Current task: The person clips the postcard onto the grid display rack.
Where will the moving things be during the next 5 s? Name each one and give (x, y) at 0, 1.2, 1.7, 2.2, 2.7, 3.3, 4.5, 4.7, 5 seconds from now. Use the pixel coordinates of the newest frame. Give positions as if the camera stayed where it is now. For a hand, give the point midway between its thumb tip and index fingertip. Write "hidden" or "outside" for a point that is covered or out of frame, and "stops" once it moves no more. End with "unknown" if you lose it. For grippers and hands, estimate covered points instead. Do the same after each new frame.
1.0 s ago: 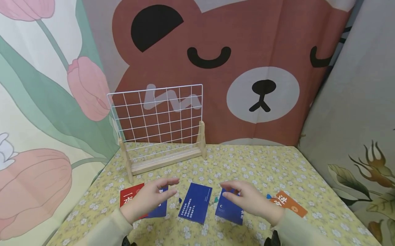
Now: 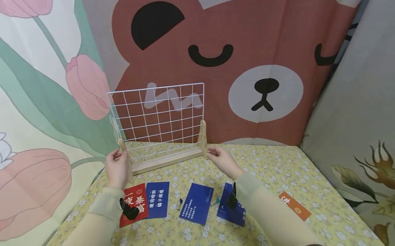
white wire grid rack with wooden base: (160, 128) (160, 128) (159, 128) (162, 128) (176, 129) (191, 130) (207, 130) (209, 130) (212, 130)
left hand: (122, 150) (123, 145) (124, 145) (126, 145) (140, 144) (152, 143) (166, 142) (167, 142) (170, 142)
right hand: (208, 151) (210, 143) (214, 143) (219, 143) (228, 142) (240, 137) (253, 136) (255, 137) (258, 138)

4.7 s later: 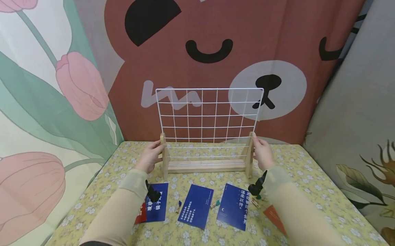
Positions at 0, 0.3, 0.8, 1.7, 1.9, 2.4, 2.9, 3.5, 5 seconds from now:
white wire grid rack with wooden base: (209, 130) (212, 130) (216, 132) (219, 135) stops
left hand: (166, 143) (168, 142) (172, 143) (173, 147) (173, 147) (173, 148) (173, 148) (167, 161) (183, 210)
right hand: (257, 136) (261, 137) (266, 142) (271, 146) (271, 147) (272, 147) (271, 148) (270, 164) (234, 199)

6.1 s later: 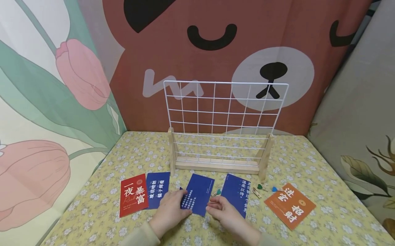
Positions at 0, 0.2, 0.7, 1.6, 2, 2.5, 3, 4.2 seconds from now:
wooden clip with teal heart: (218, 193) (218, 193) (218, 193) (218, 193) (218, 193) (217, 195) (215, 196) (226, 183)
left hand: (192, 202) (191, 200) (186, 195) (186, 201) (185, 202) (185, 206) (185, 208) (180, 203)
right hand: (211, 204) (209, 205) (209, 206) (213, 205) (222, 193) (219, 195) (217, 196) (226, 185)

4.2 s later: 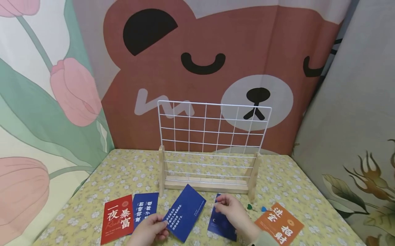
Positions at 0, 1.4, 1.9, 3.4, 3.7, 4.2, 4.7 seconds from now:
blue postcard with four lines of small text: (185, 213) (183, 194) (182, 183) (180, 137) (181, 134) (182, 129) (183, 130)
wooden clip with teal heart: (217, 202) (219, 185) (221, 172) (197, 125) (193, 121) (185, 115) (182, 115)
left hand: (169, 224) (164, 181) (162, 173) (162, 124) (162, 121) (164, 118) (166, 117)
right hand: (217, 203) (224, 186) (223, 169) (200, 120) (197, 117) (188, 111) (185, 110)

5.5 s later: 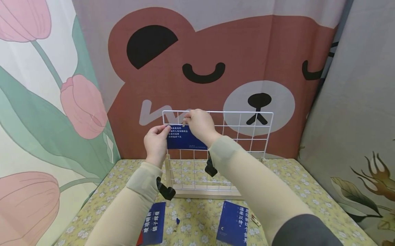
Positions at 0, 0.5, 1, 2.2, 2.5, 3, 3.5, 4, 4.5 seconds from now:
left hand: (170, 126) (170, 126) (169, 126) (186, 170) (189, 185) (199, 204) (212, 218) (230, 228) (234, 233)
right hand: (185, 119) (184, 119) (185, 119) (209, 168) (207, 183) (209, 199) (222, 217) (243, 225) (251, 228)

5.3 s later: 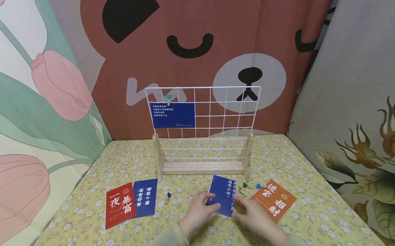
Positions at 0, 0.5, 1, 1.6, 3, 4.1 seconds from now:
left hand: (220, 201) (219, 198) (214, 196) (216, 195) (211, 194) (211, 195)

